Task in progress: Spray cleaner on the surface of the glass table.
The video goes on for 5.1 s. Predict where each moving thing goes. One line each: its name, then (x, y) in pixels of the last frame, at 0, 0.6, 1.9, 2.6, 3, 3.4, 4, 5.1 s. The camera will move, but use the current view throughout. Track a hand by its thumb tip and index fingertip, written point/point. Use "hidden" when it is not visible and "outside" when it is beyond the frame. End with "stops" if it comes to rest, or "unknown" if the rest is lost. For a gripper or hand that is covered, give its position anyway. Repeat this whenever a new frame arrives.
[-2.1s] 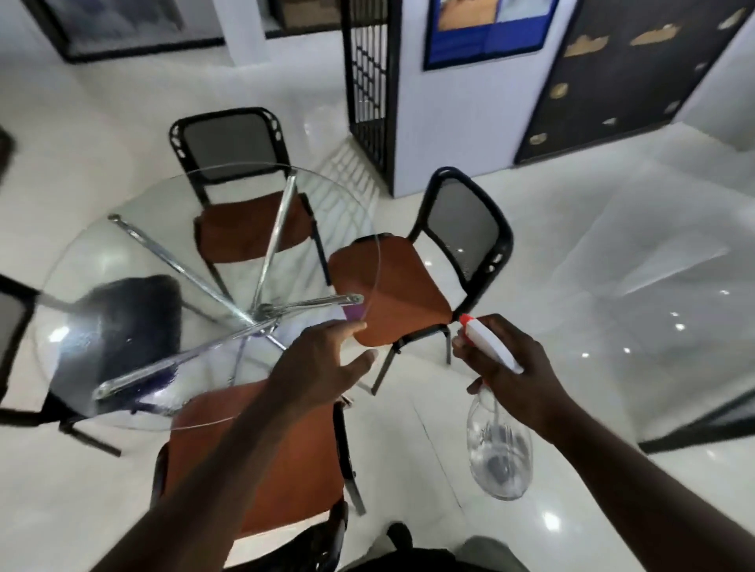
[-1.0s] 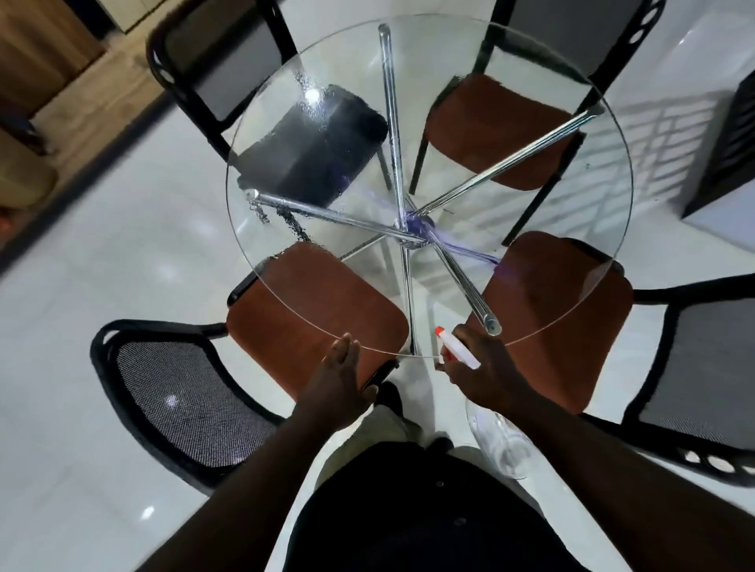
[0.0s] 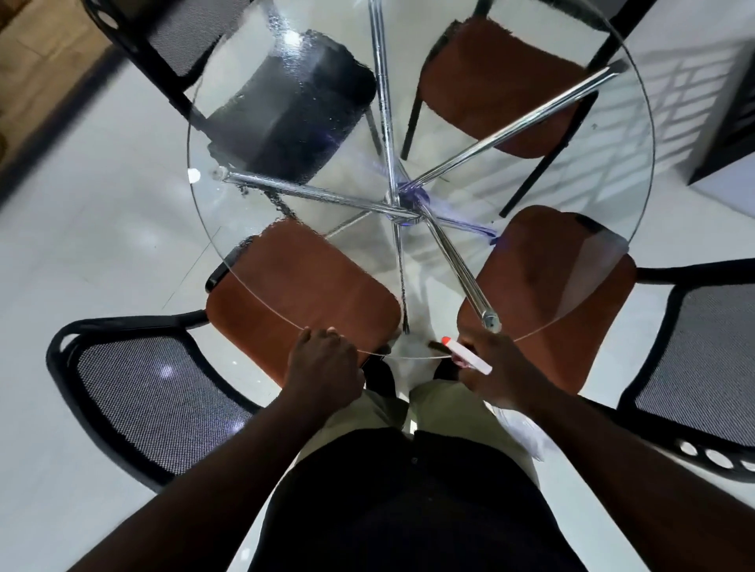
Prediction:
clear spray bottle with white and red trigger: (501, 407) (544, 424) (466, 320) (528, 324) (591, 358) (590, 308) (639, 364) (656, 308)
left hand: (359, 371)/(342, 353) (374, 370)/(366, 349) (369, 337)/(368, 317) (390, 322)/(387, 298) (437, 314)/(414, 311) (446, 331)/(431, 324) (482, 348)/(473, 336) (496, 319)/(483, 304)
right hand: (467, 373)/(463, 366) (511, 364)/(506, 352) (430, 271)/(428, 265) (499, 263)/(497, 259) (552, 300)/(547, 286) (542, 265)/(544, 263) (587, 320)/(582, 314) (604, 258)/(603, 258)

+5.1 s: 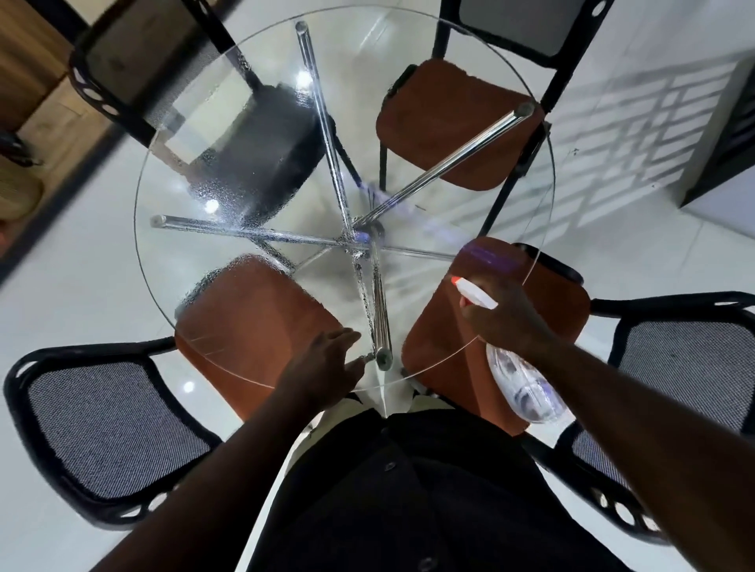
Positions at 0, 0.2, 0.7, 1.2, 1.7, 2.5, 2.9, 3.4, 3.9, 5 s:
clear spray bottle with white and red trigger: (510, 356) (484, 324) (521, 365) (517, 416) (466, 451) hidden hidden hidden outside outside
left hand: (362, 361)/(358, 346) (353, 361)/(349, 338) (363, 364)/(359, 338) (362, 364)/(367, 335) (339, 360)/(353, 327) outside outside outside outside outside
right hand: (464, 304)/(463, 304) (436, 279)/(434, 276) (488, 309)/(484, 303) (500, 345)/(493, 336) (470, 377)/(480, 359) unknown

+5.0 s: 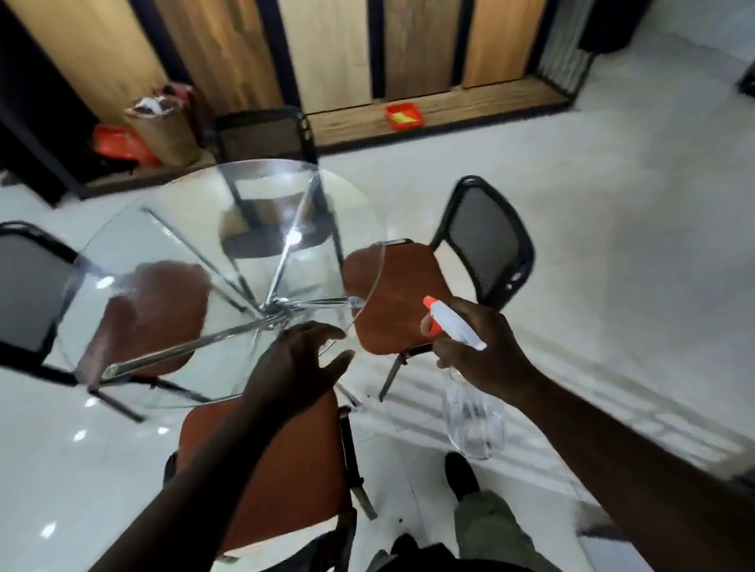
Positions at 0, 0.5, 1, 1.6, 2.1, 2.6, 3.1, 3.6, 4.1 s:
clear spray bottle with white and red trigger: (467, 386) (420, 320) (392, 314) (358, 313) (411, 290) (415, 268) (379, 253) (332, 260) (318, 253)
right hand: (442, 347)/(428, 324) (371, 304)/(366, 301) (348, 315)/(339, 310) (320, 322)/(319, 317) (374, 291)/(372, 291) (378, 272)/(378, 270) (340, 249)/(336, 251) (293, 261)/(288, 261) (279, 243)/(278, 245)

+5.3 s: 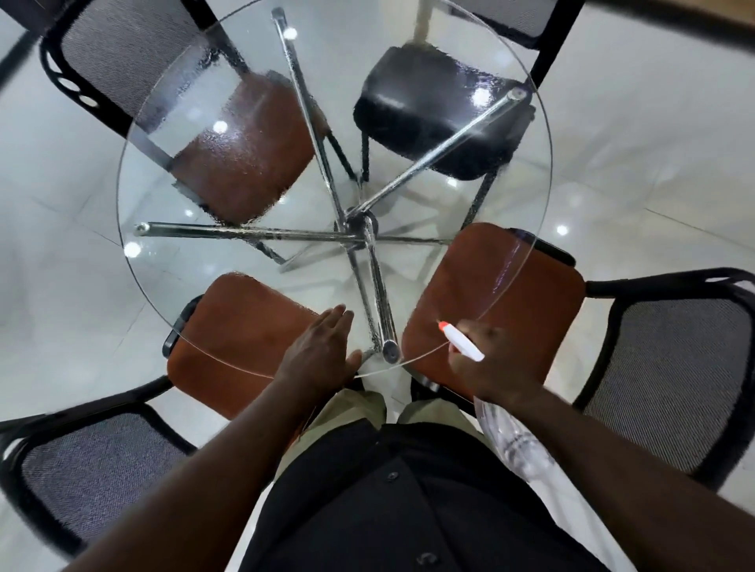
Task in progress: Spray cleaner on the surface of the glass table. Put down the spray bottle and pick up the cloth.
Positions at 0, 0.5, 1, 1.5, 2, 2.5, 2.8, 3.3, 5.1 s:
clear spray bottle with white and red trigger: (500, 413) (543, 362) (507, 296) (369, 244) (366, 319) (446, 385) (479, 418) outside outside
left hand: (365, 349)/(353, 310) (392, 342)/(381, 303) (353, 320)/(339, 275) (261, 318)/(234, 275) (250, 356)/(220, 315) (286, 392)/(262, 340) (316, 405)/(310, 350) outside outside
right hand: (459, 352)/(460, 343) (532, 306)/(529, 294) (477, 233)/(477, 227) (304, 186)/(308, 170) (300, 290)/(299, 279) (383, 358)/(387, 345) (445, 388)/(469, 345) outside unknown

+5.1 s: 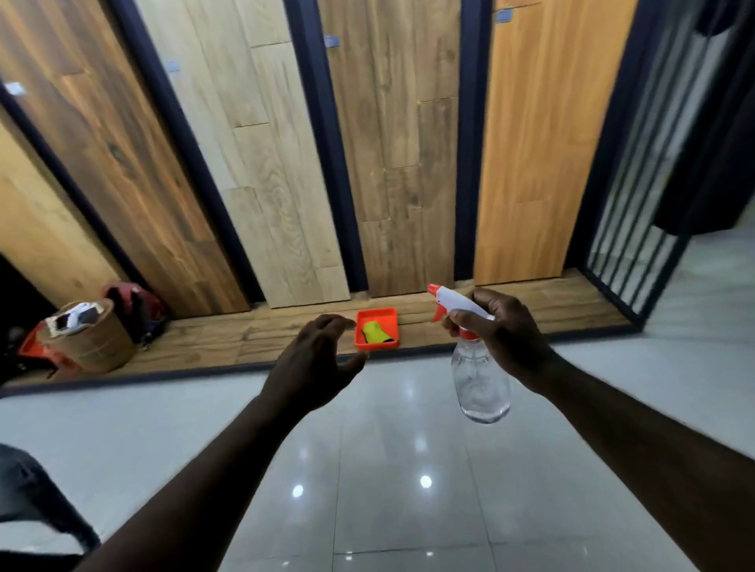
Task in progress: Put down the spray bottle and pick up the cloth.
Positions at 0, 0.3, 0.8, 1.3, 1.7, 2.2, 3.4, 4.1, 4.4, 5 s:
clear spray bottle with white and red trigger: (474, 360) (405, 288) (383, 217) (385, 225) (378, 265) (380, 300) stops
yellow cloth with black trim: (376, 333) (376, 333) (376, 333) (376, 333) (376, 333) (376, 333) (372, 331) (373, 332) (363, 302) (317, 207)
left hand: (365, 355)/(351, 325) (335, 292)/(321, 274) (335, 218)/(329, 208) (348, 224)/(342, 221) (343, 262)/(341, 262) (356, 297)/(354, 299) (361, 324)/(360, 324) (353, 327)/(351, 328) (347, 297)/(346, 295) (310, 201)/(310, 201)
right hand: (457, 311)/(453, 317) (397, 253)/(401, 257) (379, 192)/(382, 193) (382, 215)/(381, 213) (377, 256)/(378, 257) (383, 293)/(383, 294) (370, 329)/(381, 326) (367, 331)/(374, 330) (358, 299)/(362, 300) (313, 189)/(322, 199)

